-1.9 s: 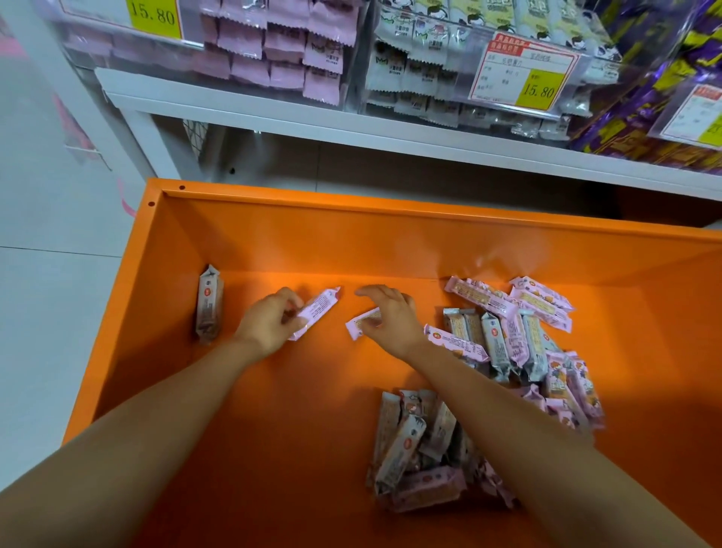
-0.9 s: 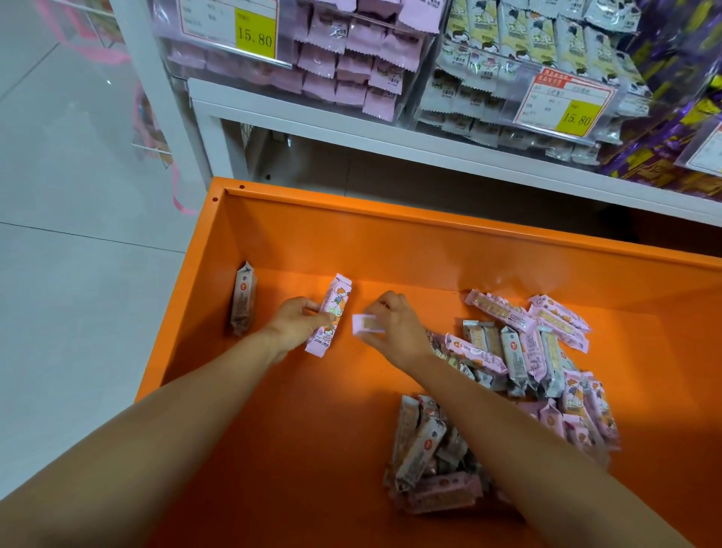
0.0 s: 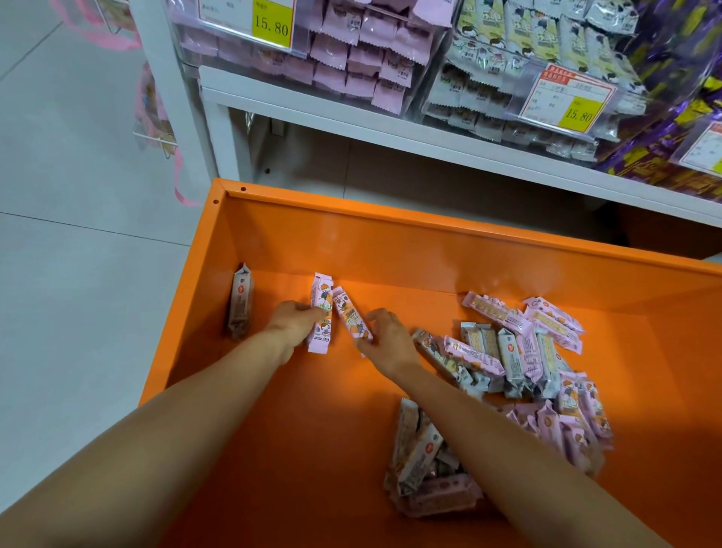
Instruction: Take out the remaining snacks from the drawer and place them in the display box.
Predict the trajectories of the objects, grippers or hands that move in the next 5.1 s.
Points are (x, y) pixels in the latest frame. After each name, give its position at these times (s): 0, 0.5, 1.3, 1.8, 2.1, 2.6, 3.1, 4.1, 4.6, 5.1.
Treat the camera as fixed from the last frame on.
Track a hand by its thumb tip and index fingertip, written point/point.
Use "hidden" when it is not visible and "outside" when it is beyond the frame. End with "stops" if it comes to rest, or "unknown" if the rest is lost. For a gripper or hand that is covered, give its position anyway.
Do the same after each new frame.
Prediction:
pink snack bar: (322, 313) (322, 315) (326, 308) (332, 274) (333, 244) (341, 6) outside outside stops
pink snack bar: (352, 315) (352, 350) (351, 305) (357, 270) (362, 241) (397, 23) outside outside stops
pale green snack bar: (240, 299) (240, 299) (240, 299) (240, 299) (240, 299) (240, 299) (240, 299) (240, 299) (240, 299) (267, 311)
left hand: (324, 311)/(319, 318) (325, 314)/(320, 316) (332, 309)/(327, 311) (351, 287)/(331, 280) (368, 251)/(360, 248) outside/(375, 40) outside (242, 202)/(246, 179) (235, 224)/(245, 176) (236, 224)/(244, 172)
right hand: (358, 339)/(368, 317) (366, 327)/(367, 312) (347, 316)/(358, 294) (358, 297)/(361, 258) (352, 277)/(363, 243) (358, 77)/outside outside (298, 116)/(288, 119) (249, 326)/(246, 286) (275, 329)/(273, 298)

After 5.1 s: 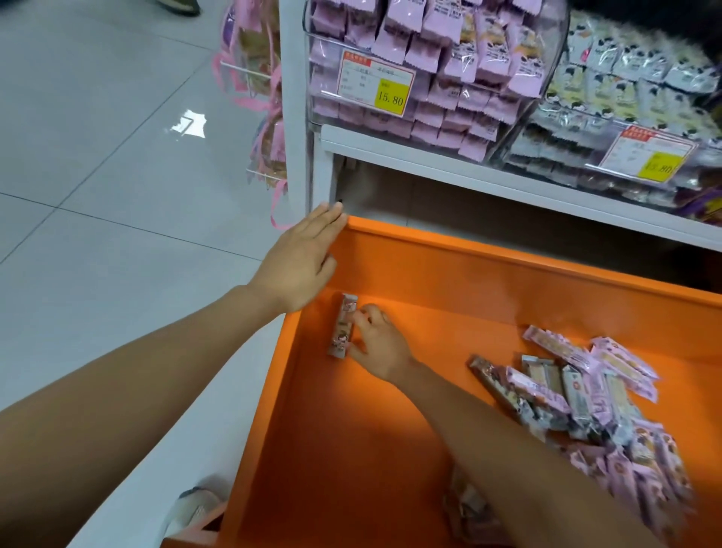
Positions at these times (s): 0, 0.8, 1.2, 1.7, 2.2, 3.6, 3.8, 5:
pale green snack bar: (343, 325) (406, 350) (398, 322) (406, 339) (403, 340) (450, 201) (501, 147) (539, 81)
pale green snack bar: (500, 385) (493, 379) (490, 376) (462, 366) (442, 349) (482, 203) (534, 148) (565, 97)
left hand: (334, 248)/(344, 206) (406, 316)/(419, 287) (410, 356)/(417, 328) (408, 350)/(400, 316) (399, 354)/(386, 345) (495, 188)/(486, 199) (507, 110)/(497, 136) (516, 134)/(553, 64)
right hand: (347, 342)/(345, 315) (439, 352)/(432, 327) (487, 385)/(489, 355) (450, 367)/(467, 341) (440, 340)/(452, 329) (484, 243)/(508, 178) (532, 183)/(570, 122) (586, 69)/(593, 49)

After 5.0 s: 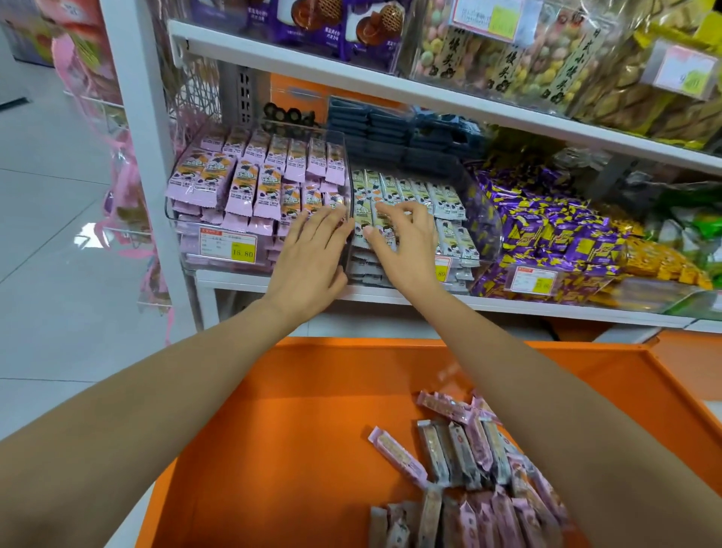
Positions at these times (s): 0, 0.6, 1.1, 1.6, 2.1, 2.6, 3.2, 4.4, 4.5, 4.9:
pink snack bar: (398, 456) (398, 456) (393, 444) (384, 426) (367, 425) (322, 428) (312, 432) (305, 447) (307, 464) (309, 462)
pink snack bar: (444, 407) (444, 407) (444, 407) (431, 400) (424, 415) (364, 446) (350, 455) (338, 409) (335, 416) (323, 437)
left hand: (337, 267)/(348, 223) (360, 439)/(373, 409) (368, 452)/(379, 415) (374, 437)/(369, 440) (361, 433)/(357, 442) (318, 434)/(314, 444) (312, 436)/(307, 445) (298, 451)/(300, 444) (299, 462)/(301, 454) (291, 472)/(274, 439)
right hand: (368, 225)/(374, 210) (387, 434)/(391, 417) (397, 454)/(397, 444) (426, 401)/(428, 397) (422, 419)/(433, 411) (368, 434)/(363, 435) (357, 462)/(351, 444) (346, 430)/(345, 403) (349, 432)/(344, 406) (340, 447)/(333, 424)

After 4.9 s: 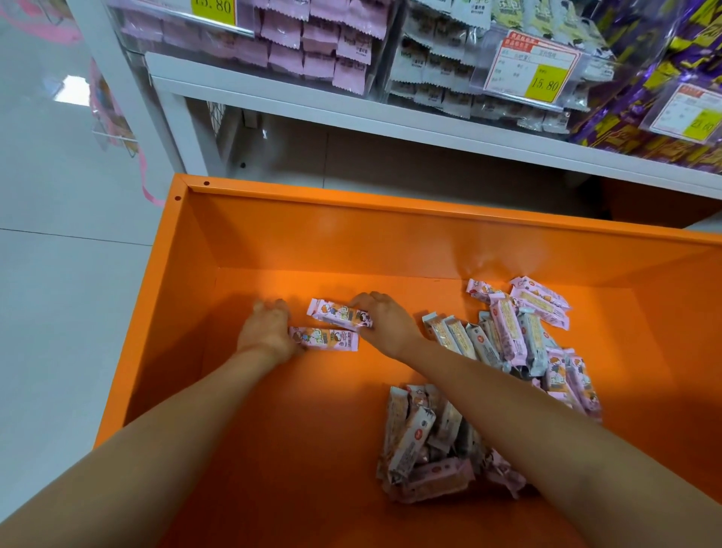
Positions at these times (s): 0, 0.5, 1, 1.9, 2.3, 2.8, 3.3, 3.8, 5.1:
pink snack bar: (324, 338) (321, 333) (310, 288) outside outside outside stops
pink snack bar: (340, 314) (326, 316) (327, 280) outside outside outside outside stops
pale green snack bar: (412, 443) (412, 443) (412, 443) (412, 443) (412, 443) (412, 443) (412, 443) (412, 443) (316, 439)
left hand: (304, 346)/(284, 313) (305, 332)/(285, 308) (331, 277)/(326, 279) outside outside (238, 21)/outside (326, 250)/(340, 176) (348, 360)/(365, 313) (364, 400)/(365, 331)
right hand: (360, 326)/(351, 302) (338, 351)/(342, 309) (328, 319)/(342, 275) outside outside outside (366, 262)/(366, 245) (403, 384)/(393, 356) (399, 353)/(396, 302)

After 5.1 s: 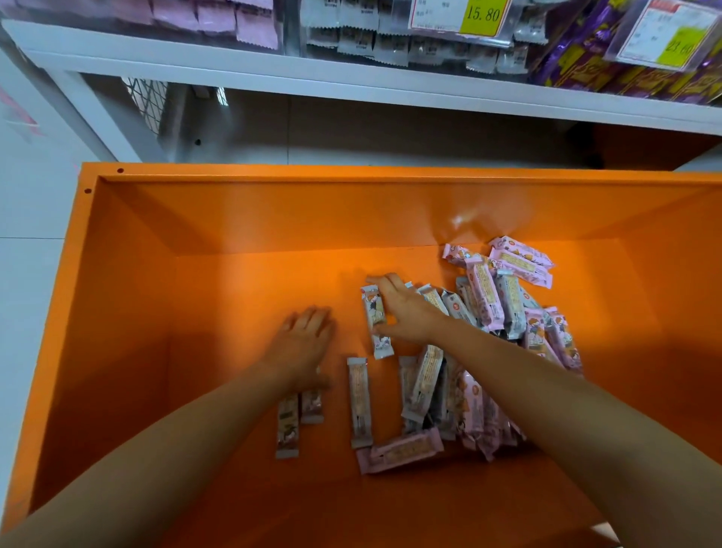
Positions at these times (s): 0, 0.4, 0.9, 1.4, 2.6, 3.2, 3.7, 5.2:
pale green snack bar: (311, 401) (301, 363) (293, 314) (301, 315) (282, 292) (300, 304) (273, 261) outside
pale green snack bar: (360, 401) (360, 401) (345, 338) (343, 325) (317, 296) (312, 311) (277, 271) outside
pale green snack bar: (288, 424) (287, 421) (285, 358) (270, 359) stops
pale green snack bar: (377, 321) (380, 316) (384, 309) (388, 301) stops
left hand: (337, 380)/(335, 310) (319, 396)/(308, 301) (305, 335)/(287, 275) (307, 326)/(301, 275) (290, 292)/(277, 278) (310, 308)/(307, 289) (298, 258)/(282, 242) (338, 34)/outside
right hand: (372, 330)/(366, 277) (347, 337)/(344, 275) (344, 326)/(347, 269) (363, 325)/(348, 308) (339, 299)/(330, 283) (324, 280)/(334, 246) (291, 249)/(292, 209) outside

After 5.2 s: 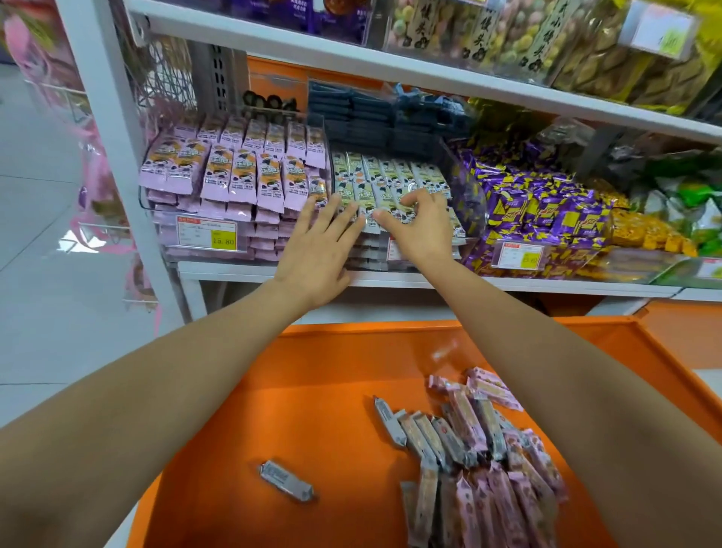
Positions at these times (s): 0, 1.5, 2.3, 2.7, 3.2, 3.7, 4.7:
pale green snack bar: (285, 480) (308, 452) (310, 430) (312, 418) (305, 433) (311, 428) (308, 415)
pale green snack bar: (390, 421) (363, 415) (364, 433) (364, 433) (357, 422) (325, 413) (323, 408)
left hand: (353, 267)/(365, 208) (305, 459)/(300, 452) (312, 416)/(314, 425) (304, 407)/(302, 414) (296, 426)/(293, 424) (304, 418)/(300, 414) (306, 404)/(300, 402)
right hand: (375, 208)/(401, 204) (369, 429)/(359, 405) (325, 411)/(330, 411) (328, 415)/(331, 410) (362, 447)/(367, 406) (338, 422)/(328, 409) (323, 417)/(325, 401)

